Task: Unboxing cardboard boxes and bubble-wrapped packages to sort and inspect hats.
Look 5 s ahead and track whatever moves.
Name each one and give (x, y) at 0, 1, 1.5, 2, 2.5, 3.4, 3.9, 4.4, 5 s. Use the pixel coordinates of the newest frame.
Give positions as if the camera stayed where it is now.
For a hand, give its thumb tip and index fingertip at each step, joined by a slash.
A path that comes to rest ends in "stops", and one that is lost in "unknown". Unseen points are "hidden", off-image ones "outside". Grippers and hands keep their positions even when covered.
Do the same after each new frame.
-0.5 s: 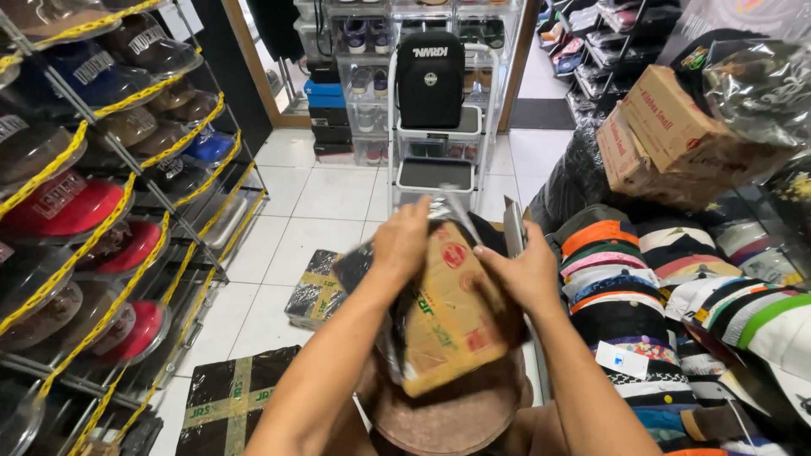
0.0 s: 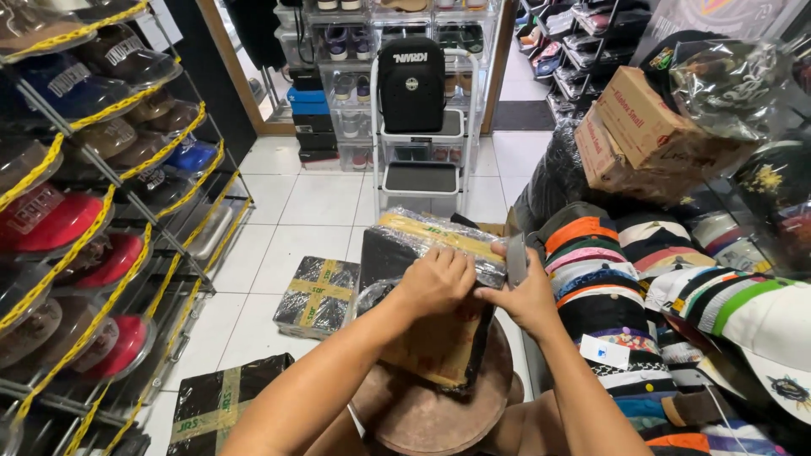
cardboard box wrapped in black plastic: (428, 298) (423, 314) (419, 325) (417, 325) (420, 322) (421, 330) (423, 321) (417, 332) (417, 330)
gray box cutter: (516, 260) (500, 330) (496, 308) (470, 301) (484, 283) (489, 282) (501, 278) (493, 289) (495, 298)
left hand: (466, 267)/(466, 257) (439, 307)/(441, 299) (445, 316)/(436, 308) (381, 337)/(382, 325) (378, 330)/(388, 323) (335, 293)/(351, 291) (346, 314)/(347, 259) (327, 314)/(348, 297) (332, 314)/(343, 296)
right hand: (469, 299)/(501, 253) (465, 349)/(480, 312) (460, 335)/(489, 295) (471, 334)/(489, 308) (461, 325)/(491, 298) (456, 313)/(483, 269) (460, 305)/(491, 268) (461, 319)/(487, 277) (468, 331)/(484, 291)

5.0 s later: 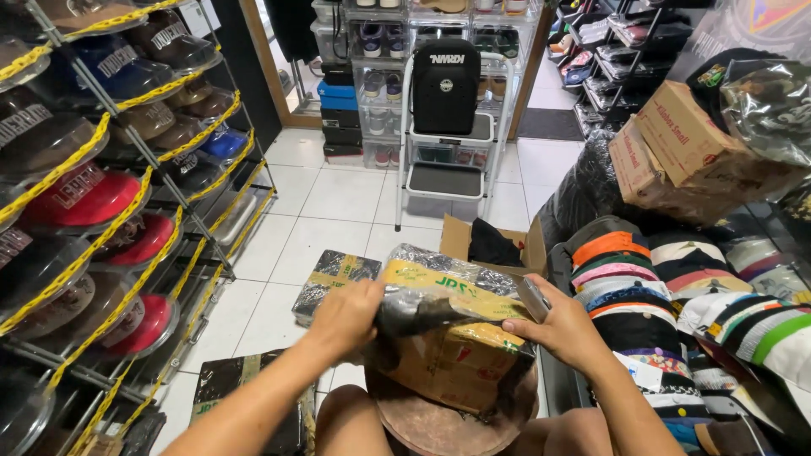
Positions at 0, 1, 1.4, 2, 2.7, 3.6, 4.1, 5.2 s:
cardboard box wrapped in black plastic: (451, 327) (445, 322) (446, 334) (447, 352) (446, 346) (445, 351) (449, 356) (422, 338)
gray box cutter: (532, 299) (531, 304) (534, 291) (538, 274) (532, 266) (532, 268) (535, 272) hidden
left hand: (366, 305)/(376, 288) (367, 281)/(395, 246) (362, 286)/(384, 279) (360, 311)/(367, 309) (358, 287)/(378, 282) (358, 336)/(370, 308) (361, 314)/(370, 307) (360, 296)/(361, 281)
right hand: (505, 331)/(520, 292) (505, 332)/(513, 287) (508, 311)/(521, 286) (512, 291)/(516, 278) (506, 281)/(512, 269) (506, 286)/(512, 272) (508, 289)/(516, 277) (386, 310)/(385, 275)

